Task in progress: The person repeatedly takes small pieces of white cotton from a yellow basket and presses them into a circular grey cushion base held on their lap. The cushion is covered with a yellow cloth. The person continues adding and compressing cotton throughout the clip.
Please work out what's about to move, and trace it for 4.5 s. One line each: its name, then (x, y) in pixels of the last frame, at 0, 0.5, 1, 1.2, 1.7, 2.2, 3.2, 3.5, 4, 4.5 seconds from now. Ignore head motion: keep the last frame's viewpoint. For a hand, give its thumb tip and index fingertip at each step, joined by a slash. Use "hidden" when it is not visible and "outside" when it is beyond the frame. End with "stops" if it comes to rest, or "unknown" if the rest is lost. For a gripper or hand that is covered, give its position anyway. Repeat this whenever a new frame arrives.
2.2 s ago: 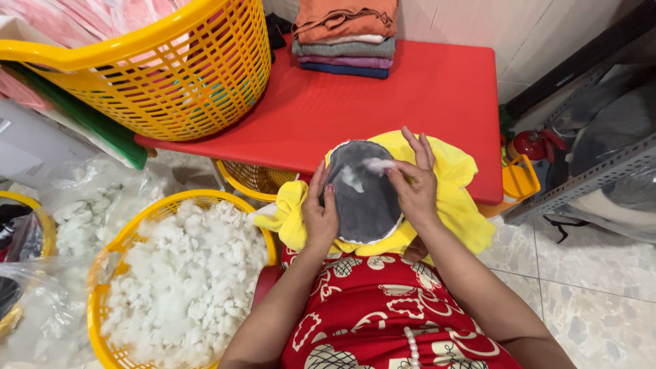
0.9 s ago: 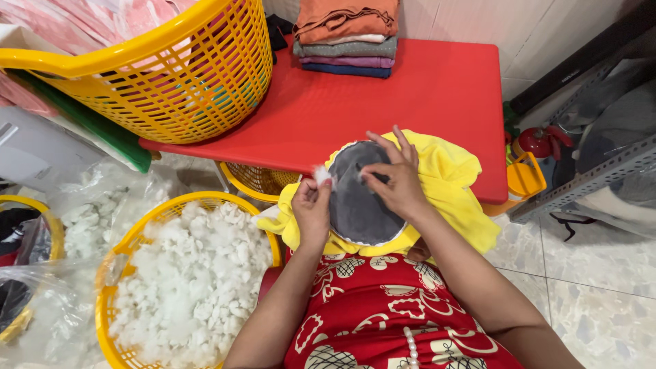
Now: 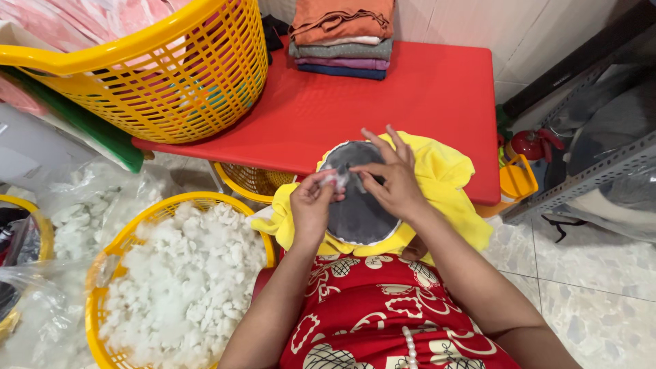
left hand: (333, 182)/(334, 172) (326, 187)/(329, 181) (346, 193)/(344, 175) (336, 182)/(338, 173) (221, 301)/(214, 290) (253, 335)/(251, 333) (356, 202)/(357, 185) (341, 206)/(339, 202) (341, 218)/(341, 208) (341, 217)/(343, 208)
right hand: (360, 178)/(350, 172) (346, 192)/(347, 185) (357, 187)/(356, 179) (354, 192)/(347, 183) (355, 193)/(345, 182) (356, 187)/(348, 180) (368, 201)/(367, 191) (367, 205)/(369, 195) (354, 202)/(359, 201) (368, 179)/(361, 181)

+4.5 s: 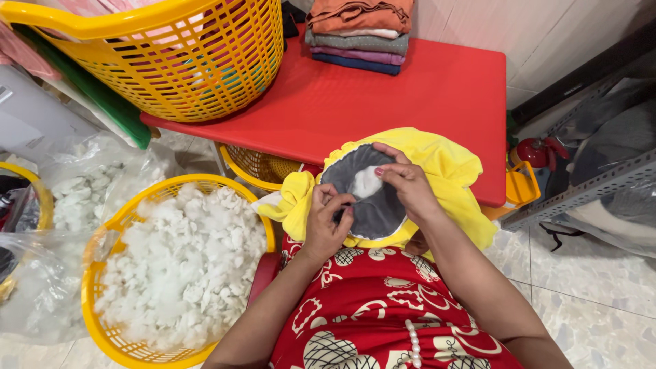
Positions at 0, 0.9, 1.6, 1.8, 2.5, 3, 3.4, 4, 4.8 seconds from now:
small white cotton tuft: (367, 181) (391, 161) (368, 174) (368, 174) (332, 161) (238, 240) hidden hidden hidden
small white cotton tuft: hidden hidden hidden hidden hidden hidden hidden (372, 174) (363, 186)
left hand: (350, 210)/(353, 201) (381, 192)/(371, 177) (352, 170)/(351, 169) (341, 161)/(341, 161) (336, 167)/(339, 154) (236, 243)/(238, 237) (264, 302)/(263, 300) (261, 302)/(261, 286) (366, 210)/(339, 162)
right hand: (380, 174)/(373, 175) (400, 164)/(394, 161) (383, 175)/(380, 169) (384, 175)/(382, 170) (343, 171)/(340, 162) (329, 192)/(315, 173) (351, 184)/(340, 164) (392, 169)/(387, 152) (369, 192)/(360, 176)

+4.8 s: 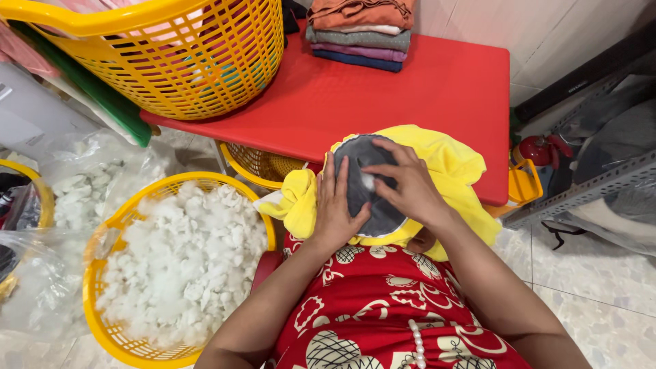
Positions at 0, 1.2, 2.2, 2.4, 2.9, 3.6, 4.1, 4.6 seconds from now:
small white cotton tuft: (367, 181) (372, 175) (343, 132) (338, 148) (361, 175) (370, 167) (369, 168) (365, 166)
left hand: (370, 206)/(343, 156) (371, 206)/(353, 163) (340, 135)/(336, 131) (340, 151)/(339, 149) (349, 177)/(350, 173) (357, 175)/(357, 163) stops
right hand: (374, 187)/(365, 171) (386, 173)/(378, 165) (375, 191)/(370, 161) (377, 183)/(370, 163) (379, 175)/(378, 170) (384, 185)/(392, 165) (377, 183)/(380, 163) (371, 183)/(375, 164)

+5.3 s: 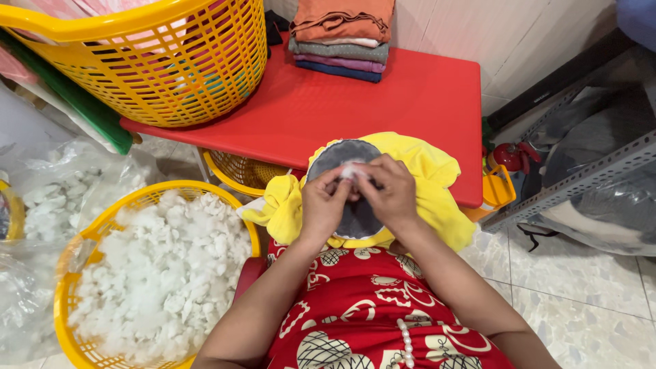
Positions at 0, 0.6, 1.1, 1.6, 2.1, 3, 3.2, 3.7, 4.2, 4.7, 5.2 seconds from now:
small white cotton tuft: (352, 171) (333, 171) (329, 173) (279, 163) hidden hidden hidden hidden hidden hidden hidden
small white cotton tuft: hidden hidden hidden (345, 177) (364, 174) (355, 177) (362, 177) (361, 172) (353, 169) stops
left hand: (347, 181)/(350, 169) (327, 172)/(328, 164) (331, 174)/(332, 164) (285, 166)/(285, 151) (241, 269)/(224, 249) (338, 199)/(335, 175) (358, 198)/(348, 163) (362, 189)/(352, 160) (348, 168)/(346, 164) (345, 175)/(348, 172) (342, 173)/(345, 160)
right hand: (359, 176)/(358, 164) (359, 182)/(361, 163) (384, 160)/(380, 160) (358, 180)/(351, 157) (364, 188)/(355, 165) (361, 182)/(359, 175) (376, 171)/(371, 170) (378, 173)/(372, 158) (364, 191)/(363, 164) (361, 180)/(362, 172) (357, 176)/(358, 152)

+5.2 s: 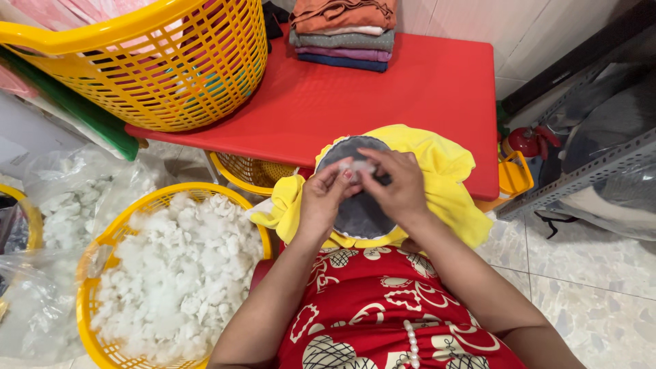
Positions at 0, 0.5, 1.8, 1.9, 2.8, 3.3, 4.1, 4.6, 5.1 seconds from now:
small white cotton tuft: (354, 169) (234, 215) hidden hidden hidden hidden hidden hidden hidden
small white cotton tuft: hidden hidden (360, 182) (362, 179) (369, 167) (335, 162) (349, 170) (359, 166) (363, 171)
left hand: (348, 173)/(350, 160) (235, 217)/(237, 209) (324, 209)/(320, 184) (350, 211)/(343, 177) (359, 171)/(356, 167) (319, 163)/(324, 158) (339, 167)/(340, 165) (354, 168)/(355, 158) (348, 173)/(346, 168)
right hand: (363, 176)/(363, 152) (371, 176)/(368, 142) (361, 192)/(358, 179) (363, 186)/(362, 175) (372, 183)/(370, 154) (369, 176)/(370, 165) (360, 178)/(361, 166) (369, 175)/(370, 162) (360, 183)/(360, 158)

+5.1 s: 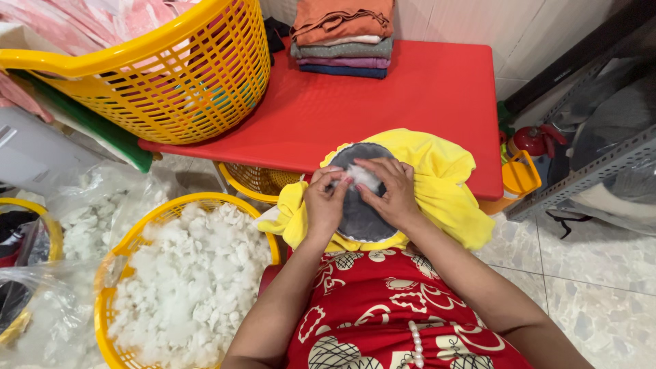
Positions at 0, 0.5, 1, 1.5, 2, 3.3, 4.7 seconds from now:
small white cotton tuft: (362, 177) (341, 180) (342, 177) (356, 171) (285, 187) hidden hidden
left hand: (347, 180)/(346, 175) (341, 184)/(336, 162) (338, 180)/(338, 166) (356, 184)/(347, 158) (284, 195)/(283, 178) (306, 193)/(293, 169) (338, 180)/(342, 171)
right hand: (359, 190)/(358, 165) (346, 196)/(340, 168) (362, 175)/(357, 164) (367, 170)/(361, 153) (300, 198)/(286, 164) (356, 167)/(353, 133) (360, 183)/(353, 173)

